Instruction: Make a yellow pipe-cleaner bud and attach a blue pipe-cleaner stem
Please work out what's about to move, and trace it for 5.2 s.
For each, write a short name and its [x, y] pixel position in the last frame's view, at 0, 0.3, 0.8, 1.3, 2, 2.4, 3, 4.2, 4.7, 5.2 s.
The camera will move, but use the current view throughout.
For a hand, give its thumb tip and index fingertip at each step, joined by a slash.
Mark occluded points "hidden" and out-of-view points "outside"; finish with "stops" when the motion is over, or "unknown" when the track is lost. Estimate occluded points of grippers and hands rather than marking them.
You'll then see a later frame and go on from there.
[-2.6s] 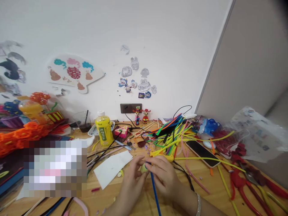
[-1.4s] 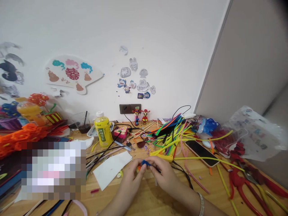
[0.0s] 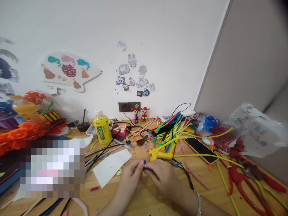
left hand: [146, 161]/[144, 173] [146, 165]/[146, 176] [150, 165]/[152, 168] [148, 174]/[150, 184] [147, 161]/[146, 171] [146, 170]/[143, 178] [148, 171]/[144, 176] [149, 164]/[147, 174] [149, 168]/[146, 178] [146, 162]/[143, 173]
right hand: [147, 171]/[143, 168] [147, 171]/[144, 166] [150, 166]/[147, 166] [150, 174]/[145, 169] [148, 167]/[146, 166] [148, 171]/[148, 169] [148, 172]/[145, 169] [147, 171]/[144, 167] [148, 172]/[146, 170] [148, 170]/[142, 163]

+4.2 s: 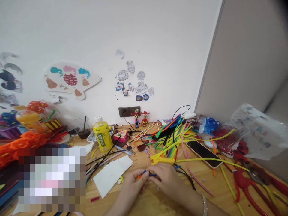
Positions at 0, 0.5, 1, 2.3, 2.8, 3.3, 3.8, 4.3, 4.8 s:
yellow pipe-cleaner bud with orange tip: [139, 177] [138, 178] [136, 177] [136, 178] hidden hidden hidden hidden [137, 185]
blue pipe cleaner with coiled end: [148, 174] [148, 176] [147, 172] [146, 173] [146, 175] [147, 178] [148, 177] [148, 193] [148, 170]
left hand: [150, 170]/[149, 182] [150, 175]/[148, 185] [147, 168]/[145, 180] [146, 170]/[142, 180] unknown
right hand: [149, 178]/[145, 174] [149, 180]/[147, 177] [150, 177]/[144, 169] [148, 176]/[144, 168] [145, 178]/[152, 178] [146, 182]/[151, 177] [148, 181]/[151, 180] [147, 198]/[153, 191] [150, 175]/[155, 177]

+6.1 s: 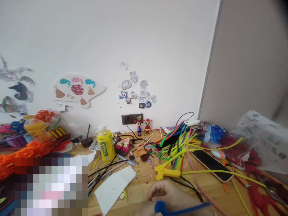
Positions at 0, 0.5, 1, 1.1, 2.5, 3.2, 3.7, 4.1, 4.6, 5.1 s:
yellow pipe-cleaner bud with orange tip: hidden outside outside outside [143, 215] [142, 205] [147, 203] [150, 201] [153, 185] [153, 185]
blue pipe cleaner with coiled end: hidden [151, 189] [153, 192] [152, 191] [149, 184] [148, 179] [159, 184] [158, 199] [160, 180] [161, 182]

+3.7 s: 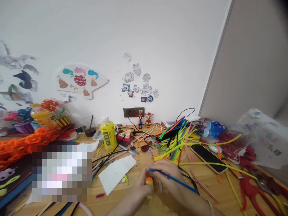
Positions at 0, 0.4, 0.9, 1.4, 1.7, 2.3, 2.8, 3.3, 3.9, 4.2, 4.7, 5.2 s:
yellow pipe-cleaner bud with orange tip: [145, 186] [148, 185] [151, 172] [152, 172] [150, 170] [141, 170] [138, 167] [137, 165] [139, 169] stops
blue pipe cleaner with coiled end: [158, 171] [156, 183] [158, 167] [160, 169] [159, 167] [149, 167] [145, 163] [149, 169] stops
yellow hot glue gun: [165, 160] [165, 160] [165, 160] [165, 160] [165, 160] [165, 160] [160, 161] [166, 153] [162, 157] [161, 156] stops
right hand: [154, 172]/[150, 171] [151, 183]/[144, 179] [157, 170]/[152, 165] [158, 171]/[152, 166] [156, 168]/[152, 162] [158, 169]/[149, 160] [167, 164]/[158, 154] [165, 157]/[164, 154] [160, 170]/[161, 168] [160, 169]/[161, 165] [162, 167]/[162, 161] [162, 167]/[162, 163]

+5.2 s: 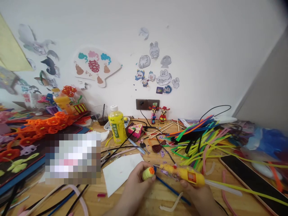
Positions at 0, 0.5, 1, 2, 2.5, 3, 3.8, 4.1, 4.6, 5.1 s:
yellow hot glue gun: [186, 175] [184, 177] [183, 176] [185, 178] [185, 179] [186, 177] [183, 180] [184, 180] [182, 182] [184, 180]
left hand: [155, 177]/[153, 171] [159, 177]/[153, 170] [159, 177]/[152, 171] [157, 177]/[151, 171] [158, 176]/[152, 172] [157, 177]/[152, 173] [151, 180]/[152, 173] [149, 181]/[151, 173] [149, 180]/[150, 173] [152, 177]/[149, 171]
right hand: [178, 179]/[177, 172] [178, 182]/[177, 175] [178, 180]/[176, 174] [179, 180]/[178, 174] [179, 183]/[176, 177] [180, 180]/[177, 172] [179, 182]/[175, 179] [178, 184]/[178, 183] [177, 187]/[178, 184] [178, 185]/[178, 180]

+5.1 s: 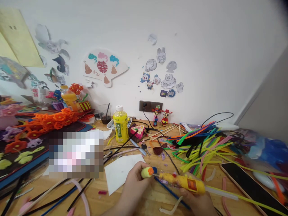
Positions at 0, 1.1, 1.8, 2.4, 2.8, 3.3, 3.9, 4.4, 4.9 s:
yellow pipe-cleaner bud with orange tip: [147, 172] [152, 179] [147, 172] [143, 165] [147, 173] [147, 174] [149, 172] [161, 188] [160, 186]
blue pipe cleaner with coiled end: [156, 172] [156, 172] [156, 172] [151, 178] [163, 181] outside [192, 180] [169, 177] [168, 181]
yellow hot glue gun: [186, 182] [187, 182] [176, 169] [186, 183] stops
left hand: [153, 178]/[151, 172] [154, 184]/[154, 176] unknown
right hand: [179, 188]/[178, 183] [179, 186]/[176, 180] [187, 178]/[180, 164] [169, 190]/[156, 191] [171, 195]/[167, 196] outside/[153, 212] [191, 188]/[182, 171] [171, 183]/[165, 171] [172, 189]/[164, 175]

